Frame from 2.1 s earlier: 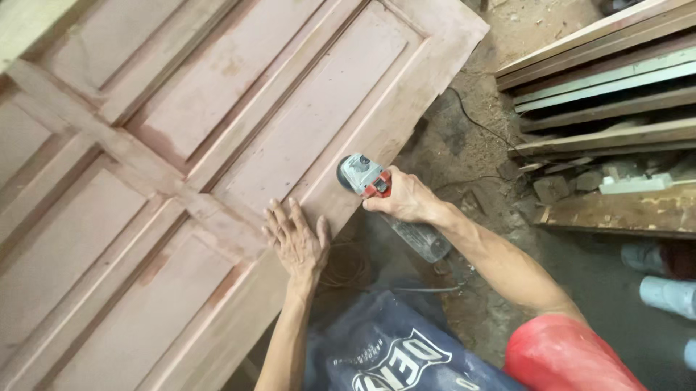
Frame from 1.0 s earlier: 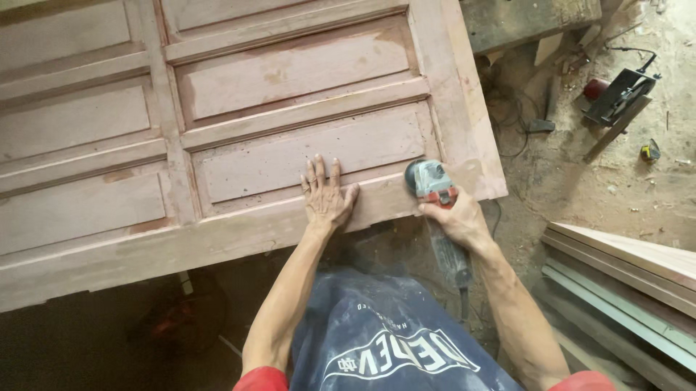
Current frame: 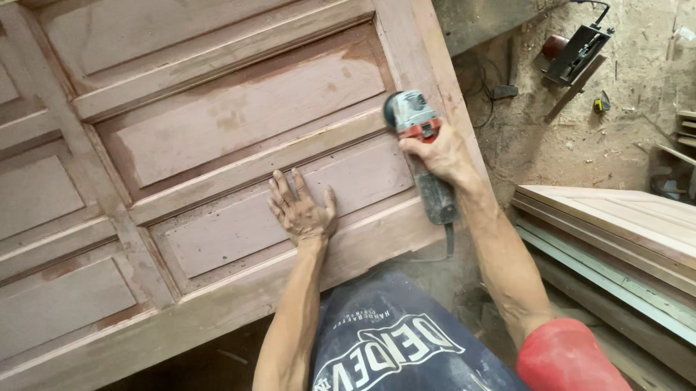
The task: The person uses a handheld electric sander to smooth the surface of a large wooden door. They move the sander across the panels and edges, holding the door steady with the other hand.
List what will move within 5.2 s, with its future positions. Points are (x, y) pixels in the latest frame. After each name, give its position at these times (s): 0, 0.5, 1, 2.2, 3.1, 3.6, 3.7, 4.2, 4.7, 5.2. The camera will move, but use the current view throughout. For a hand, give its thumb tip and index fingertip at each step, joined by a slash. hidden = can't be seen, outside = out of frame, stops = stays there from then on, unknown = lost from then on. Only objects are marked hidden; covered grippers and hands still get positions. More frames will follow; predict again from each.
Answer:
grey and red corded electric sander: (424, 155) (441, 166) (329, 197) outside outside outside outside outside outside (188, 125)
left hand: (328, 190)/(292, 169) (331, 190)/(293, 169) (298, 232)/(307, 215) (145, 150)/(153, 160) (172, 68)/(139, 36) (176, 70)/(133, 38) (174, 68)/(129, 38) (174, 68)/(129, 38) (176, 69)/(131, 40) (132, 127)/(141, 116)
right hand: (404, 147)/(423, 132) (424, 151)/(434, 140) (324, 161)/(308, 145) outside outside outside outside outside outside (179, 76)/(162, 86)

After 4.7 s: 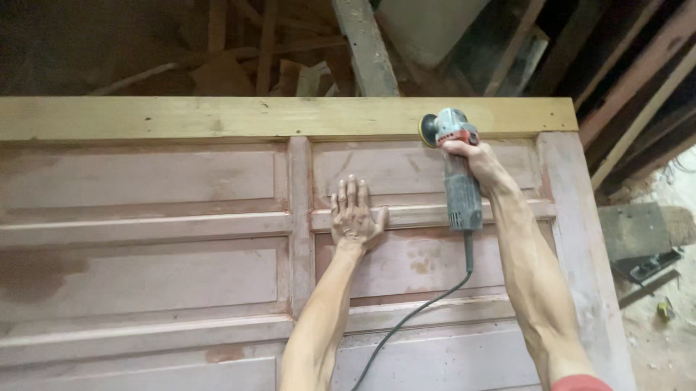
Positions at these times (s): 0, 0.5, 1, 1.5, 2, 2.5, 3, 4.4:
grey and red corded electric sander: (459, 169) (421, 281) outside outside outside outside outside outside
left hand: (384, 211)/(361, 181) (367, 264)/(365, 250) outside/(310, 387) outside outside outside outside/(312, 372) outside
right hand: (451, 143)/(441, 144) (447, 252)/(411, 244) (335, 387)/(327, 347) outside outside outside/(374, 382) outside/(393, 373) (382, 373)/(375, 357)

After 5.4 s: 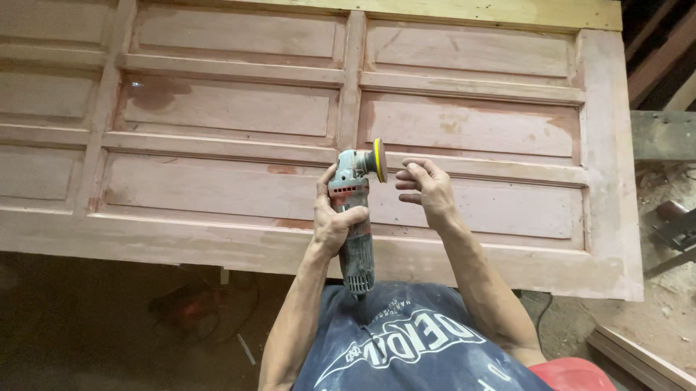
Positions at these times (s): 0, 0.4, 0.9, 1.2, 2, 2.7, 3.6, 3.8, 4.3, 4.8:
grey and red corded electric sander: (353, 220) (363, 216) (368, 216) (370, 216) (382, 222) (387, 229) (544, 240) (608, 241) outside (673, 158)
left hand: (364, 211)/(339, 165) (377, 210)/(352, 160) (383, 209)/(361, 158) (384, 211)/(366, 157) (395, 221)/(385, 165) (404, 228)/(396, 170) (517, 297)/(515, 255) (580, 297)/(574, 267) (679, 262)/(654, 223) (676, 184)/(639, 160)
right hand: (414, 165)/(405, 164) (425, 147)/(402, 150) (414, 157)/(403, 146) (414, 178)/(414, 137) (428, 201)/(439, 148) (451, 190)/(436, 169) (577, 240)/(530, 220) (649, 246)/(597, 223) outside/(685, 196) (682, 147)/(656, 144)

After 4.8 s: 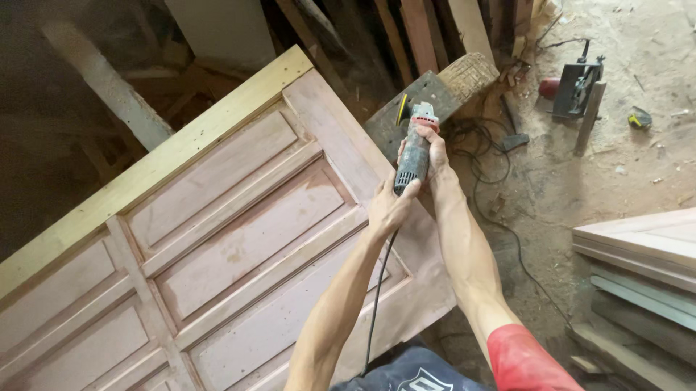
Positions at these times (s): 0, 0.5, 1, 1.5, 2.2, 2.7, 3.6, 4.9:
grey and red corded electric sander: (415, 147) (415, 148) (421, 146) (432, 146) (432, 146) (434, 145) (443, 150) (194, 299)
left hand: (417, 184)/(391, 169) (410, 179)/(390, 175) (418, 177)/(397, 175) (428, 179)/(408, 178) (431, 178)/(410, 177) (431, 179)/(411, 179) (442, 186)/(421, 186) (232, 359)/(226, 326)
right hand: (420, 127)/(408, 133) (422, 130)/(414, 133) (427, 127)/(415, 134) (436, 126)/(424, 133) (439, 127)/(427, 132) (438, 127)/(425, 136) (452, 131)/(439, 135) (196, 273)/(186, 277)

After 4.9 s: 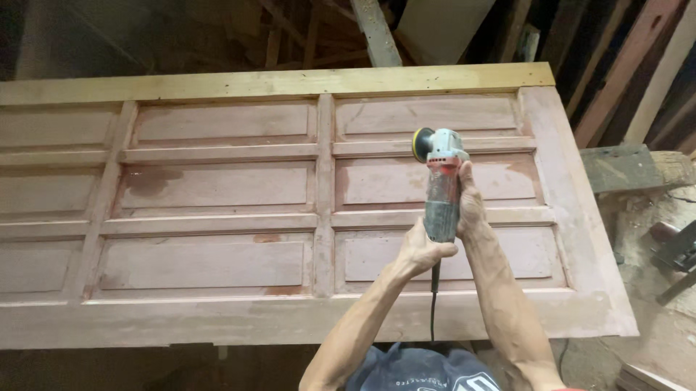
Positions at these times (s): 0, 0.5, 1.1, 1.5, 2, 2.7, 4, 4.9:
grey and red corded electric sander: (443, 185) (385, 128) (395, 101) (455, 99) (409, 89) (406, 88) (431, 81) (552, 80)
left hand: (455, 248)/(439, 224) (388, 173)/(375, 170) (382, 186)/(364, 168) (384, 181)/(363, 161) (386, 175)/(364, 155) (382, 175)/(364, 158) (432, 155)/(415, 140) (432, 154)/(416, 140)
right hand: (472, 164)/(439, 166) (367, 116)/(375, 117) (378, 92)/(386, 93) (439, 89)/(447, 90) (393, 78)/(396, 79) (390, 79)/(395, 76) (421, 73)/(425, 75) (538, 68)/(542, 72)

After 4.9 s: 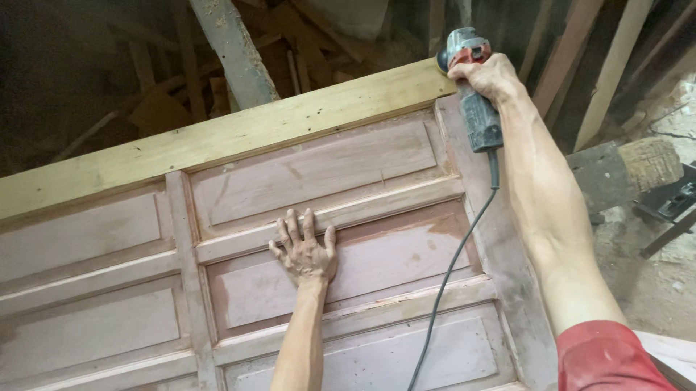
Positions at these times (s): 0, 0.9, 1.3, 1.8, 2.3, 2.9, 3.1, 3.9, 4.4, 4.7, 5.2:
grey and red corded electric sander: (474, 90) (490, 113) (463, 119) (356, 143) (475, 115) (449, 113) (407, 119) (503, 113) (484, 118) (445, 113) (264, 151)
right hand: (451, 77)/(460, 77) (467, 96)/(474, 95) (441, 107)/(450, 104) (333, 135)/(349, 120) (449, 104)/(458, 101) (425, 101)/(435, 100) (385, 110)/(397, 107) (483, 100)/(487, 96) (459, 105)/(468, 99) (418, 100)/(427, 97) (234, 150)/(249, 139)

